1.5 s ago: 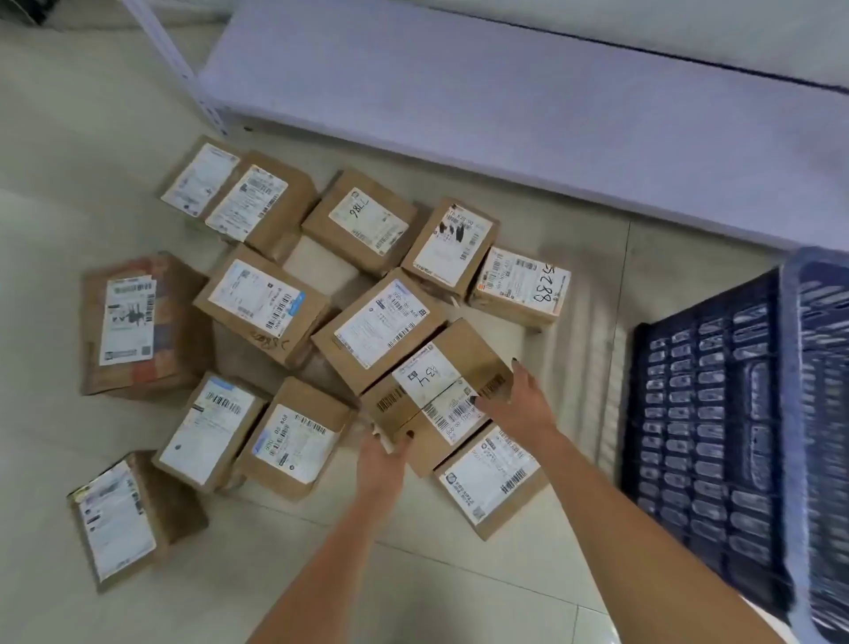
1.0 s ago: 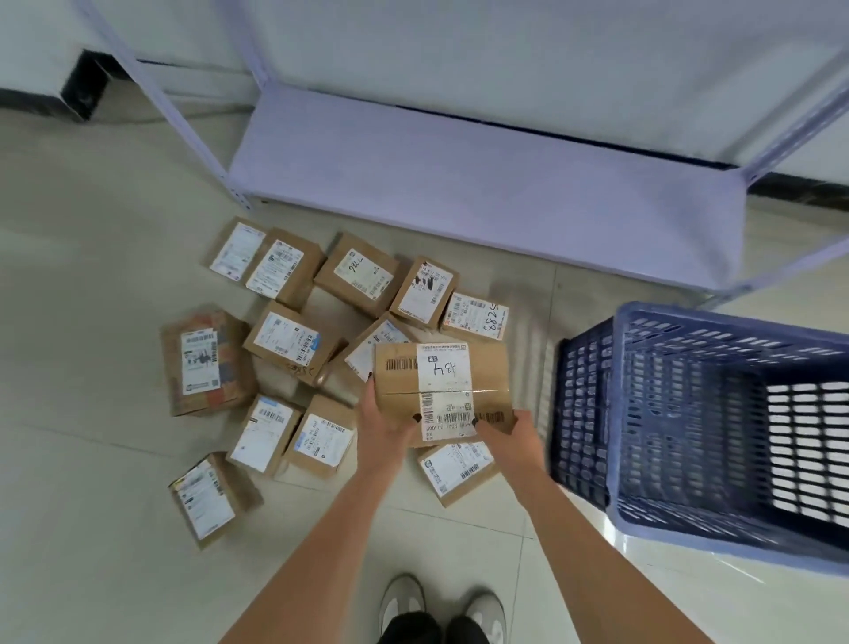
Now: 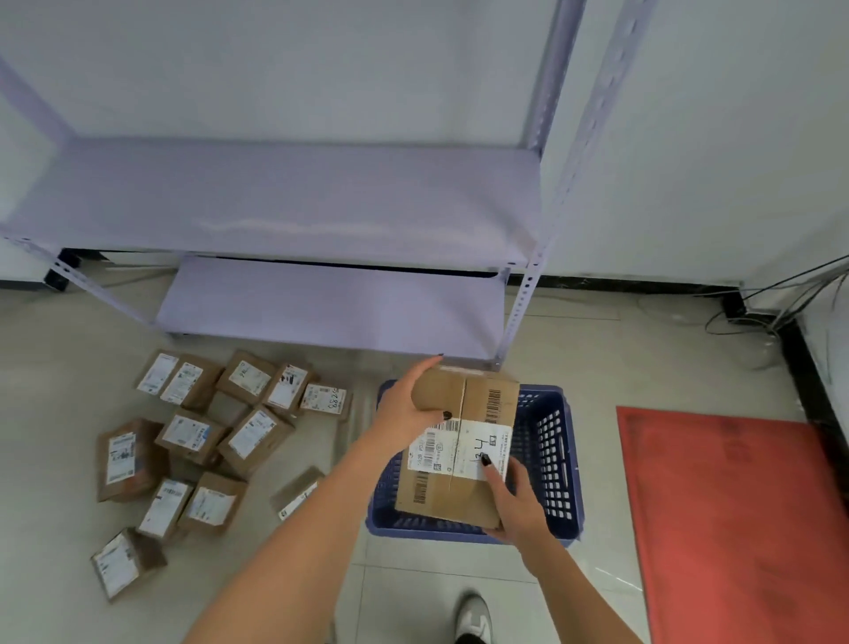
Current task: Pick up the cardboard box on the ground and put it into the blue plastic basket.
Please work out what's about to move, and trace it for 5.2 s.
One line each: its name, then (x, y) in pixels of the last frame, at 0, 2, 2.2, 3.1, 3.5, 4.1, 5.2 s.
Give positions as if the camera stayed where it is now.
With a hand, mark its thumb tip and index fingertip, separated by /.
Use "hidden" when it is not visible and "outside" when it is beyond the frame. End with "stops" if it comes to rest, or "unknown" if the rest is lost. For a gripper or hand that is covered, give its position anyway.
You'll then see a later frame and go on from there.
flat cardboard box with handwritten label: (459, 445) (420, 439) (411, 438) (408, 448) (408, 448) hidden hidden
cardboard box with orange and purple print: (127, 458) (127, 458) (127, 458) (127, 458) (127, 458) (127, 458) (70, 421)
left hand: (448, 420)/(442, 354) (410, 470)/(408, 445) (401, 468)/(401, 461) (95, 629)/(115, 572) outside outside (58, 449)/(45, 432)
right hand: (485, 461)/(496, 461) (418, 464)/(441, 451) (407, 467)/(427, 444) (184, 591)/(228, 509) outside outside/(41, 439) (67, 454)/(103, 418)

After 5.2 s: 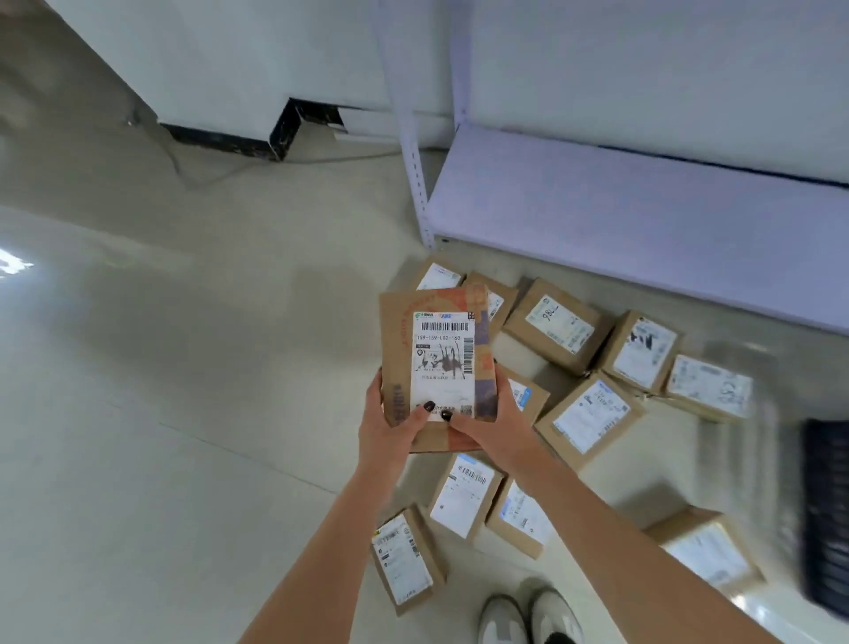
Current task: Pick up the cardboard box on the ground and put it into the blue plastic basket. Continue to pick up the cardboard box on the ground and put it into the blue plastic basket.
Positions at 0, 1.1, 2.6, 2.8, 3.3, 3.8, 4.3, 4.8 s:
cardboard box with orange and purple print: (438, 361) hidden outside outside outside stops

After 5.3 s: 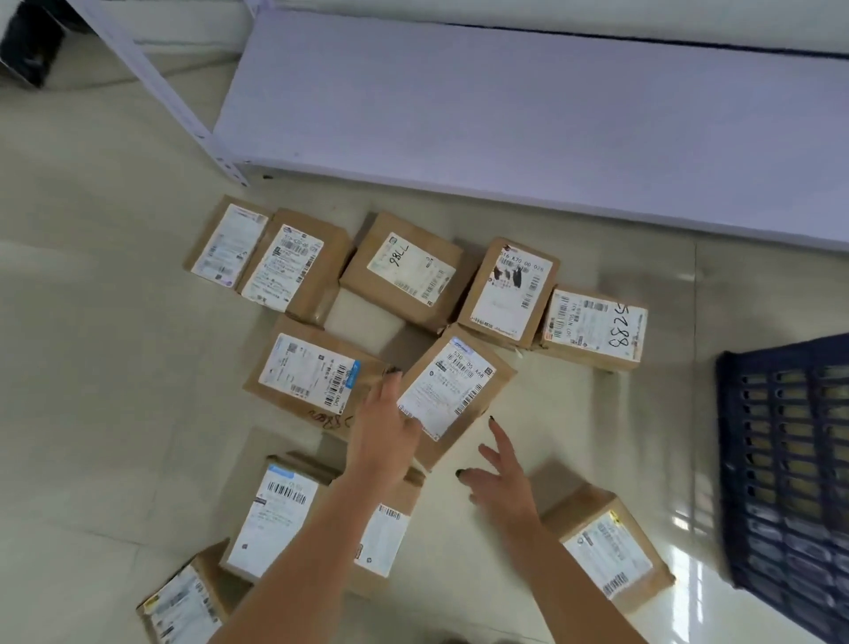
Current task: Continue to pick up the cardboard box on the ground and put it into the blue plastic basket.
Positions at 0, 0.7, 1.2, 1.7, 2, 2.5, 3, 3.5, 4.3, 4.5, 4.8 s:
cardboard box with blue-logo white label: (448, 390) (488, 399) (644, 397) outside outside outside outside outside outside stops
left hand: (411, 413)/(400, 366) (450, 418)/(435, 380) (590, 475)/(555, 386) outside unknown
right hand: (461, 476)/(488, 420) (459, 457)/(492, 419) (667, 522)/(707, 403) outside unknown

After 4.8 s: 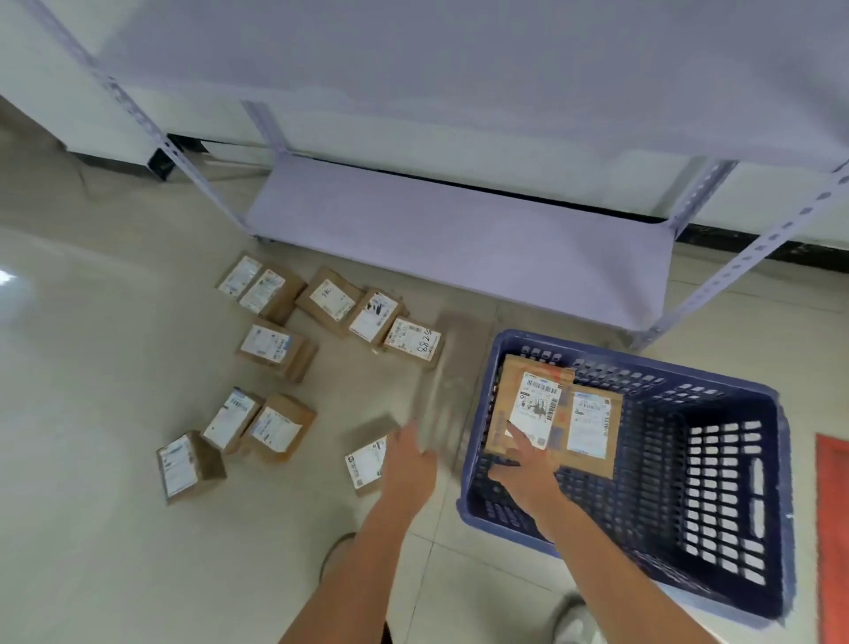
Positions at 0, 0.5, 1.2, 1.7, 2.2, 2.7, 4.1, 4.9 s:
cardboard box with blue-striped label and marker scribble: (273, 347) (273, 347) (273, 347) (279, 348) (269, 348) (330, 365) (617, 435) (602, 413)
left hand: (426, 449)/(416, 418) (231, 403)/(236, 377) (239, 377)/(232, 363) (265, 359)/(253, 357) (247, 360)/(227, 343) (297, 376)/(292, 333) (613, 447)/(591, 404) (601, 437)/(578, 400)
right hand: (494, 474)/(504, 424) (275, 407)/(299, 362) (257, 377)/(279, 353) (282, 344)/(301, 330) (266, 360)/(286, 357) (306, 388)/(344, 364) (617, 462)/(643, 440) (597, 443)/(631, 422)

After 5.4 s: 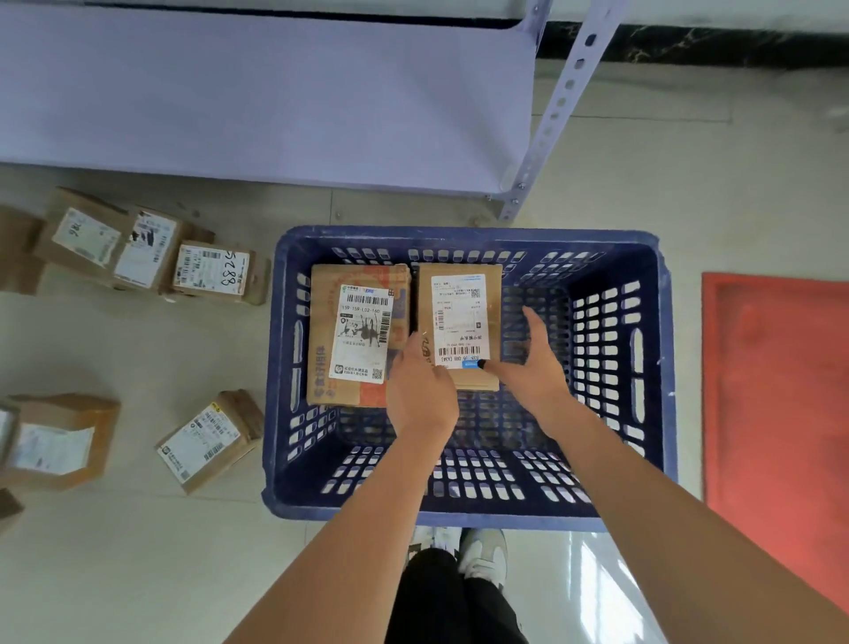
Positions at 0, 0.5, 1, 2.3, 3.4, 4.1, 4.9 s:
cardboard box with densely printed label: (13, 248) (13, 248) (13, 248) (13, 248) outside outside (481, 450)
left hand: (431, 363)/(418, 326) (324, 394)/(318, 362) outside outside outside outside (417, 569)/(390, 450)
right hand: (478, 359)/(527, 305) (467, 452)/(463, 347) (187, 521)/(209, 420) outside outside outside (515, 591)/(542, 517)

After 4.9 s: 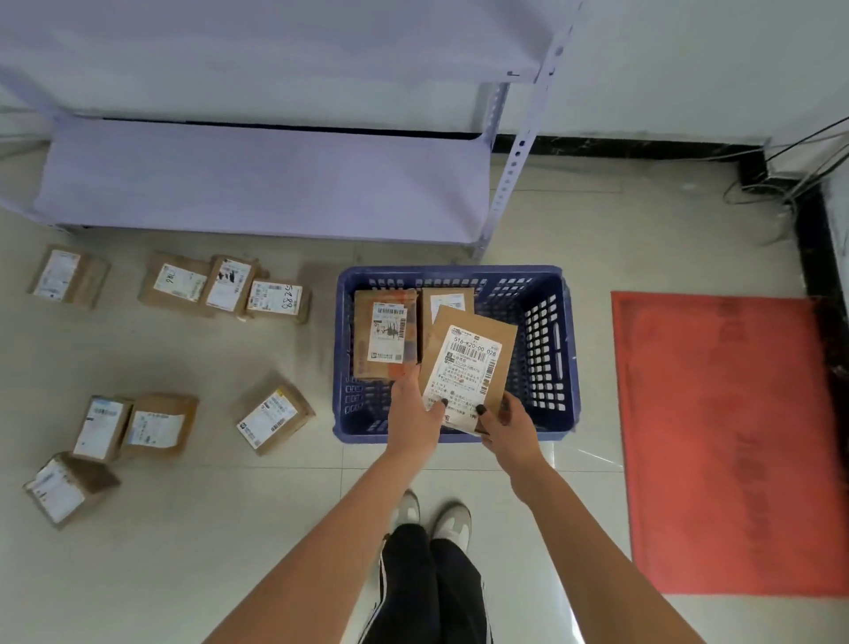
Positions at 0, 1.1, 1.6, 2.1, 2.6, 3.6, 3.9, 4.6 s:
cardboard box with densely printed label: (464, 369) (526, 357) (507, 331) (494, 328) (494, 326) (489, 331) stops
left hand: (440, 399)/(426, 358) (508, 384)/(494, 356) (505, 359)/(479, 334) (494, 358)/(480, 329) (490, 361)/(477, 330) (293, 411)/(284, 386) (197, 479)/(201, 447) (179, 442)/(180, 418)
right hand: (479, 412)/(492, 393) (532, 384)/(539, 369) (513, 354)/(520, 339) (502, 353)/(511, 334) (495, 347)/(510, 341) (359, 397)/(369, 359) (255, 435)/(277, 399) (212, 456)/(237, 426)

